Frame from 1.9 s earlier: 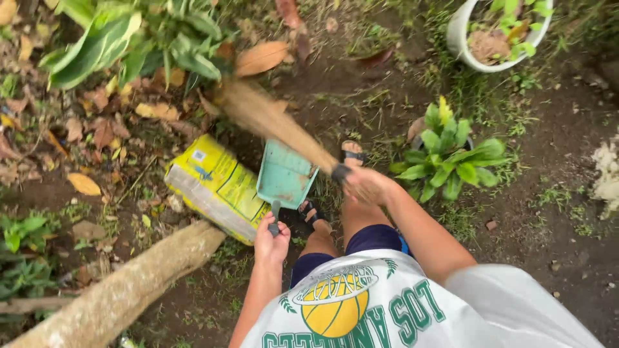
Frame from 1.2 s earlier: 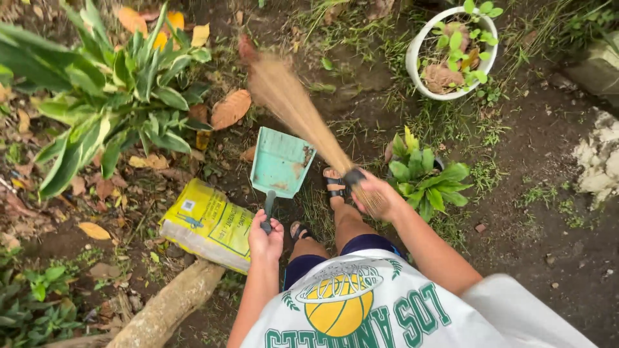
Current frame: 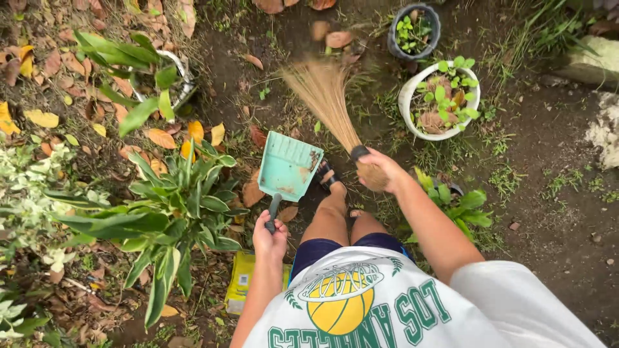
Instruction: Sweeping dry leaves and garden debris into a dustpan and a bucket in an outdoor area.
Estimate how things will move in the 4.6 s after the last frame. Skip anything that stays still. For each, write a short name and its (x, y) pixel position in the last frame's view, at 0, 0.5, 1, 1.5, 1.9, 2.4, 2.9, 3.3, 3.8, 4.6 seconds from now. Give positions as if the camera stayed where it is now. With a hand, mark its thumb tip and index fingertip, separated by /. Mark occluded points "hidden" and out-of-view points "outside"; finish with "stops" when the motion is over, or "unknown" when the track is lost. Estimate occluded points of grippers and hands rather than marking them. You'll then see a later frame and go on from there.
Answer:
brown stick broom: (336, 116) (358, 87) (401, 72) (403, 77) (435, 76) (403, 66) (397, 24) (390, 3) outside outside
teal dustpan with long black handle: (288, 168) (285, 119) (302, 97) (315, 89) (308, 81) (333, 67) (298, 70) (301, 69) (303, 31) outside
left hand: (267, 217)/(267, 211) (262, 178)/(262, 173) (279, 151)/(278, 147) (287, 142)/(287, 138) (290, 130)/(289, 127) (299, 126)/(297, 121) (288, 128)/(283, 125) (287, 117)/(285, 115) (275, 91)/(275, 88) (271, 19)/(268, 19)
right hand: (365, 158)/(361, 147) (374, 128)/(369, 125) (415, 113)/(410, 111) (420, 115)/(414, 117) (444, 121)/(437, 119) (436, 109)/(425, 111) (405, 77)/(398, 71) (454, 63)/(437, 44) outside outside

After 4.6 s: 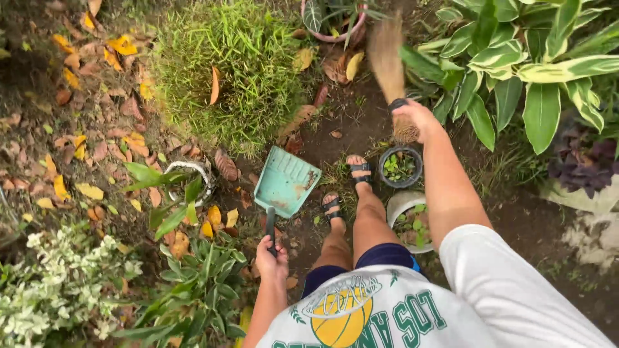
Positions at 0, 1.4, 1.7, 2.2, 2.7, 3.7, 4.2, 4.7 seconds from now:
brown stick broom: (391, 72) (362, 94) (370, 128) (344, 84) (403, 64) (336, 140) (347, 201) (253, 245)
teal dustpan with long black handle: (285, 183) (302, 172) (302, 175) (302, 172) (294, 181) (273, 215) (258, 242) (247, 265)
left hand: (269, 242)/(268, 236) (290, 234)/(289, 229) (288, 231)/(288, 226) (291, 234)/(291, 230) (284, 235)/(284, 231) (273, 272)/(271, 267) (259, 295)/(257, 290) (254, 317)/(252, 312)
right hand: (395, 113)/(397, 99) (389, 131)/(385, 119) (436, 136)/(415, 130) (377, 122)/(367, 103) (457, 100)/(444, 81) (358, 177)/(359, 169) (378, 247)/(383, 222) (299, 274)/(298, 255)

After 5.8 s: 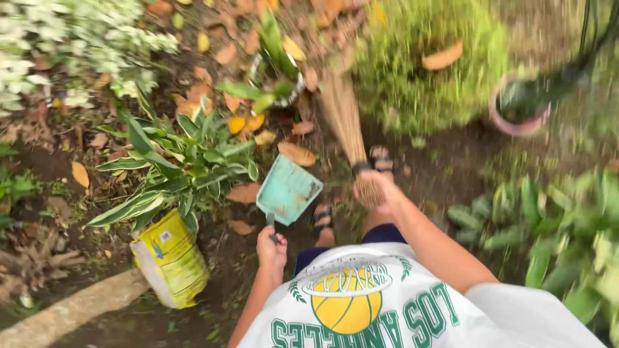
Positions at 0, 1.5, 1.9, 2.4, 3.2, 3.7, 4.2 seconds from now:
brown stick broom: (345, 126) outside outside outside outside outside outside
teal dustpan with long black handle: (288, 190) outside outside outside outside outside outside
left hand: (271, 227)/(270, 225) outside outside outside outside outside outside
right hand: (363, 173)/(358, 177) outside outside outside outside outside outside

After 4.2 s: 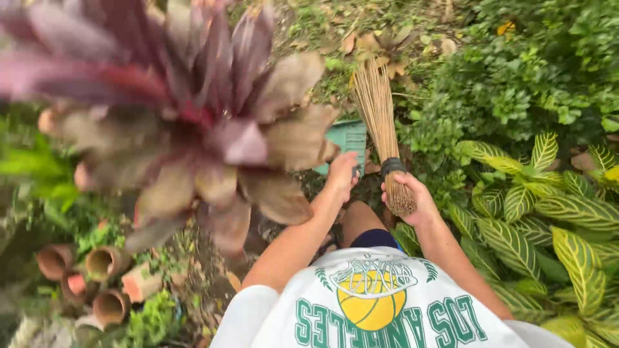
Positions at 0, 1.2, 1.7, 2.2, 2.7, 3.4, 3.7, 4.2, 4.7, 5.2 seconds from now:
brown stick broom: (382, 126) outside outside outside outside outside outside outside outside outside
teal dustpan with long black handle: (344, 145) outside outside outside outside outside outside outside outside outside
left hand: (353, 159)/(357, 154) outside outside outside outside outside outside outside outside outside
right hand: (398, 174)/(390, 174) outside outside outside outside outside outside outside outside outside

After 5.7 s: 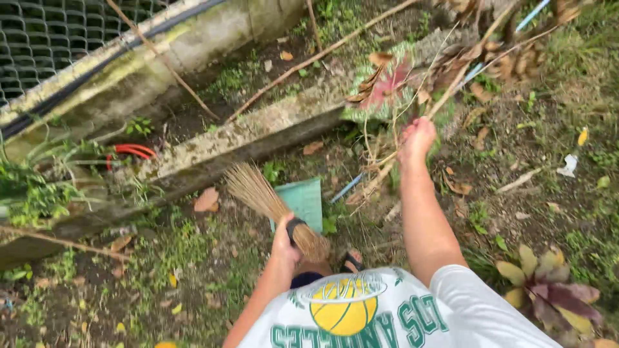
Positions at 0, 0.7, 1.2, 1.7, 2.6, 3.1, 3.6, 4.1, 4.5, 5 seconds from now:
brown stick broom: (273, 206) (278, 172) (384, 219) (511, 292) outside outside outside outside outside outside
teal dustpan with long black handle: (299, 203) (304, 169) (339, 214) (464, 253) (549, 168) outside outside outside outside (606, 63)
dry branch with brown leaves: (464, 70) (363, 38) stops
left hand: (290, 212)/(299, 218) (301, 186)/(307, 194) (352, 238)/(352, 230) (421, 265)/(423, 255) (542, 195)/(549, 192) outside outside outside outside outside
right hand: (423, 117)/(419, 120) (315, 181)/(314, 196) (407, 258)/(389, 261) (486, 328)/(490, 320) (598, 206)/(598, 197) outside outside outside outside (615, 120)/(603, 122)

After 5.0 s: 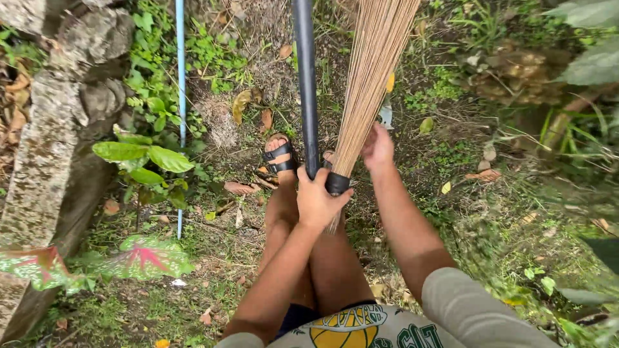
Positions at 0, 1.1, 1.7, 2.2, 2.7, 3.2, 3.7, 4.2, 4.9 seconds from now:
brown stick broom: (366, 97) (351, 102) outside outside outside outside outside outside outside
teal dustpan with long black handle: (306, 68) (297, 79) outside outside outside outside outside outside outside
metal scraper with yellow handle: (388, 99) (375, 131) (322, 244) outside outside outside outside outside outside
left hand: (352, 193)/(329, 174) (338, 202)/(315, 182) outside outside outside outside outside outside outside
right hand: (375, 120)/(366, 120) (366, 132)/(376, 124) (306, 273)/(303, 257) outside outside outside outside outside outside

